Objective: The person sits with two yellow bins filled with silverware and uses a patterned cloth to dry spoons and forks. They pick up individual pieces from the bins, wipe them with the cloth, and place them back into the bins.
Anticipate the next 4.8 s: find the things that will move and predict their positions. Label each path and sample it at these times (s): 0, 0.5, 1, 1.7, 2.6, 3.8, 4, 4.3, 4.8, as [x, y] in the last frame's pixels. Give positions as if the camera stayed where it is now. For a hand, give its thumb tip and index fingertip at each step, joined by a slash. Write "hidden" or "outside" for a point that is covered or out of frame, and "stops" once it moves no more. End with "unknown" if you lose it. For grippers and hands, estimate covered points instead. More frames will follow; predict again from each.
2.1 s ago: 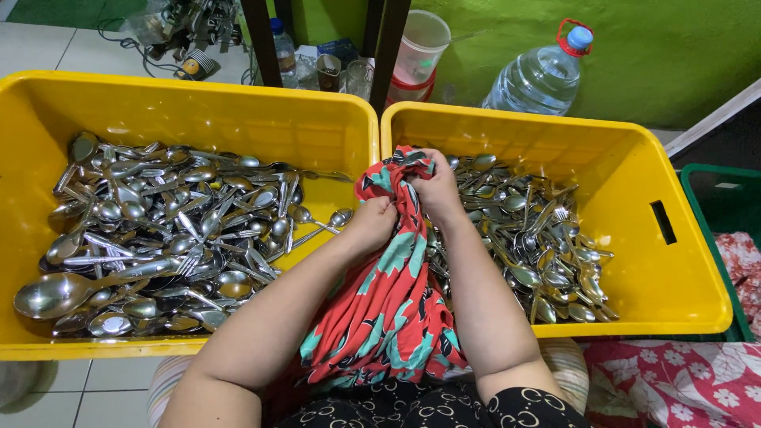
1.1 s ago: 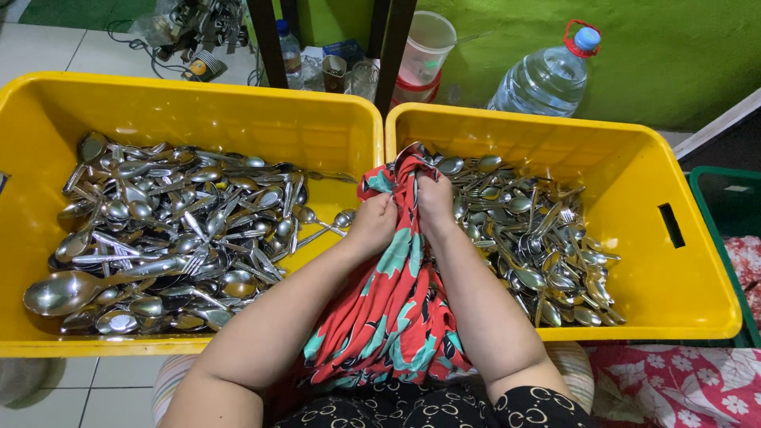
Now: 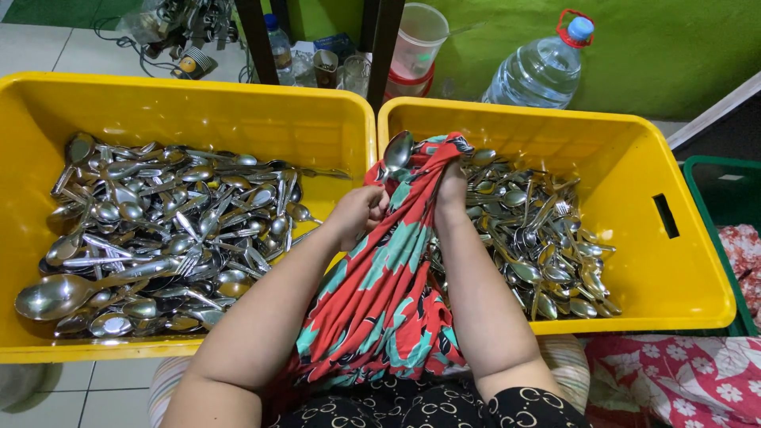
left hand: [380, 187]/[378, 206] [386, 190]/[384, 203] [395, 197]/[387, 200] [389, 198]/[380, 199] [384, 193]/[378, 193] [390, 186]/[400, 192] [397, 194]/[410, 199] [394, 201]/[410, 203] [400, 202]/[413, 205]
right hand: [459, 148]/[436, 147] [406, 161]/[417, 135] [419, 153]/[417, 156] [436, 147]/[429, 166] [445, 143]/[429, 149] [408, 161]/[410, 146] [435, 148]/[424, 149] [425, 151]/[432, 143] [415, 158]/[427, 159]

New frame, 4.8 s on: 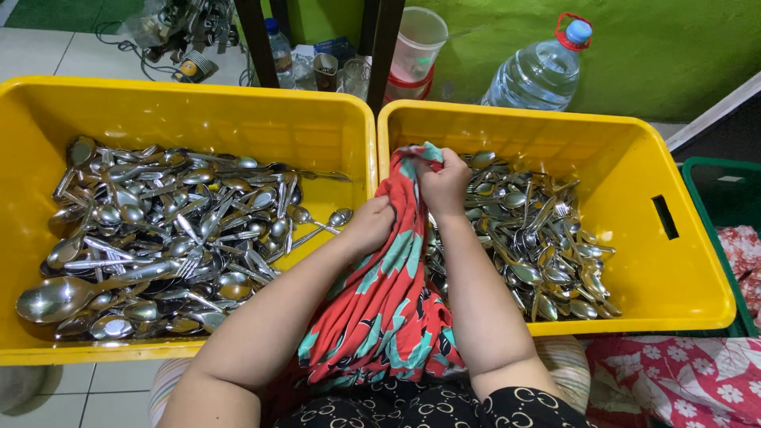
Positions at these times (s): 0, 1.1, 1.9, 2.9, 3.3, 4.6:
red and teal patterned cloth: [380, 290] [384, 296] [383, 291] [380, 295] [374, 304] [366, 308]
shiny steel spoon: hidden [408, 166] [421, 152] [408, 144] [363, 167] [338, 146]
left hand: [399, 203]/[412, 206] [399, 206]/[399, 217] [393, 202]/[389, 193] [391, 201]/[374, 203] [355, 164]/[357, 181] [315, 145]/[320, 153]
right hand: [414, 160]/[426, 160] [438, 155]/[420, 157] [427, 158]/[411, 152] [411, 161]/[400, 170] [367, 186]/[360, 186] [350, 215]/[342, 213]

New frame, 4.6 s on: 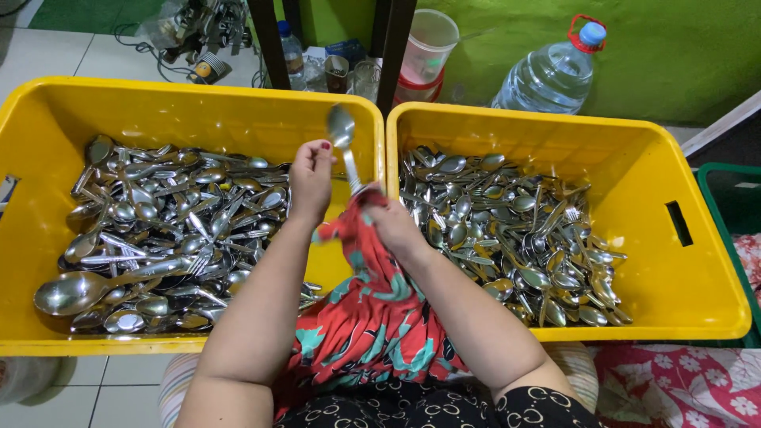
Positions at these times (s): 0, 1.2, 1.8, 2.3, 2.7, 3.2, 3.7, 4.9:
red and teal patterned cloth: [371, 309] [376, 278] [374, 279] [376, 279] [375, 278] [376, 280] [377, 280] [384, 292]
shiny steel spoon: [346, 147] [474, 183] stops
left hand: [324, 146]/[329, 154] [355, 259]/[341, 233] [360, 263]/[351, 247] [367, 251]/[359, 239] [362, 217]/[358, 213] [340, 194]/[343, 200] [341, 207]/[348, 206] [392, 192]/[401, 189]
right hand: [357, 216]/[349, 214] [430, 158]/[394, 163] [437, 168]/[406, 158] [433, 171]/[400, 164] [434, 166]/[403, 162] [433, 166]/[402, 157] [438, 164]/[410, 154] [397, 169]/[397, 161]

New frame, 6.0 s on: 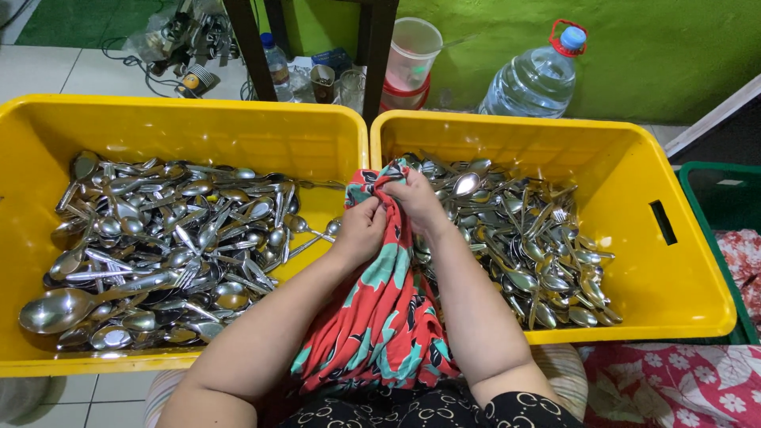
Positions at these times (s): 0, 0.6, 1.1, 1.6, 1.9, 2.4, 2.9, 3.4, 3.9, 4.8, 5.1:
steel fork: hidden hidden hidden hidden hidden hidden hidden [380, 179] [379, 195] [385, 194] [387, 193]
right hand: [383, 190]/[381, 183] [400, 169]/[402, 164] [383, 177]/[379, 175] [390, 179]/[386, 174] [387, 179]/[387, 175] [379, 181]/[377, 179] [420, 158]/[420, 153] [435, 162]/[433, 150] [379, 187]/[371, 175] [387, 179]/[383, 170] [420, 161]/[416, 164]

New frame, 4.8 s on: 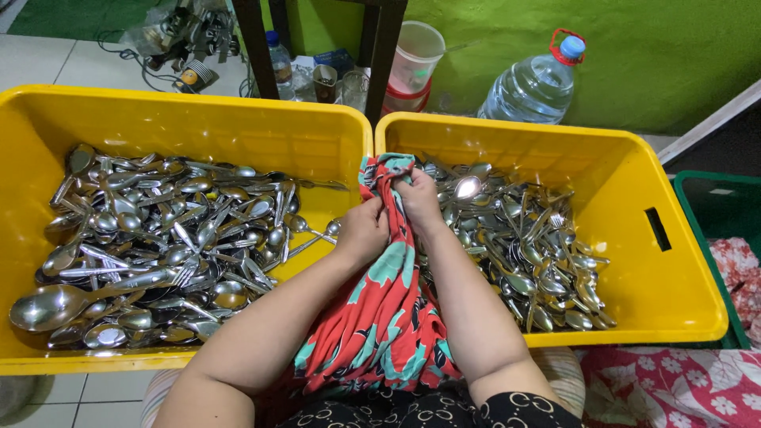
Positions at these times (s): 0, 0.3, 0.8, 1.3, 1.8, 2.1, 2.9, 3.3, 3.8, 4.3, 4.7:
steel fork: [388, 194] [390, 194] [392, 195] [394, 197] [402, 178] [406, 166] [402, 184] [400, 192] [387, 201] [374, 209] [374, 234]
left hand: [385, 209]/[383, 212] [391, 215]/[385, 220] [381, 204]/[384, 204] [400, 221]/[393, 227] [381, 201]/[381, 206] [393, 207]/[386, 206] [402, 220]/[390, 211] [398, 230]/[388, 210] [374, 194]/[356, 206] [365, 178]/[364, 186] [354, 173]/[352, 181]
right hand: [390, 180]/[386, 171] [422, 163]/[418, 165] [387, 185]/[383, 178] [420, 165]/[414, 164] [382, 180]/[373, 181] [412, 166]/[403, 150] [411, 173]/[399, 172] [416, 166]/[408, 163] [391, 178]/[381, 178] [373, 192]/[365, 183] [363, 196]/[351, 198]

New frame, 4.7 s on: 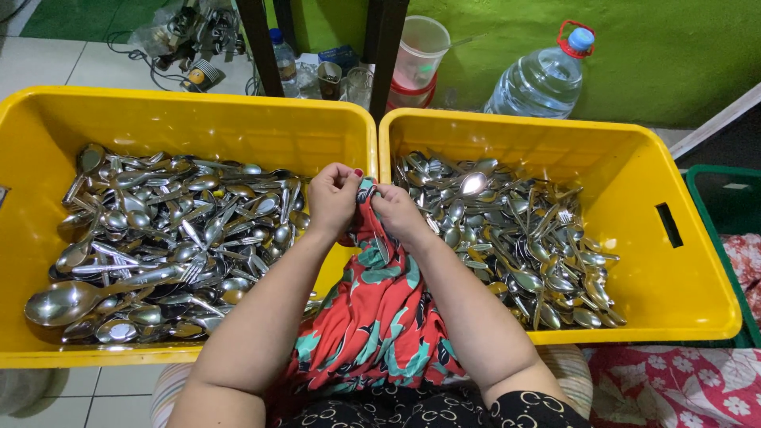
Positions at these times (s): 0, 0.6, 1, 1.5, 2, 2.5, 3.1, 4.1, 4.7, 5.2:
red and teal patterned cloth: [375, 304] [372, 310] [369, 310] [378, 294] [379, 300] [380, 298] [379, 299] [374, 304] [379, 287] [397, 270]
steel fork: [377, 232] [381, 221] [312, 171] [394, 162] [390, 174] hidden hidden [375, 205] hidden hidden
left hand: [357, 171]/[355, 179] [347, 167]/[349, 168] [280, 140]/[281, 144] [383, 199]/[375, 191] [377, 212]/[370, 213] [380, 209]/[370, 214] [378, 210]/[371, 214] [339, 209]/[331, 208] [348, 190]/[350, 191] [344, 232]/[316, 215]
right hand: [366, 194]/[354, 196] [372, 195]/[362, 195] [363, 216]/[349, 208] [400, 175]/[399, 158] [383, 190]/[374, 184] [405, 177]/[397, 170] [395, 183]/[388, 176] [401, 204]/[390, 188] [470, 160]/[439, 150] [468, 168]/[438, 154]

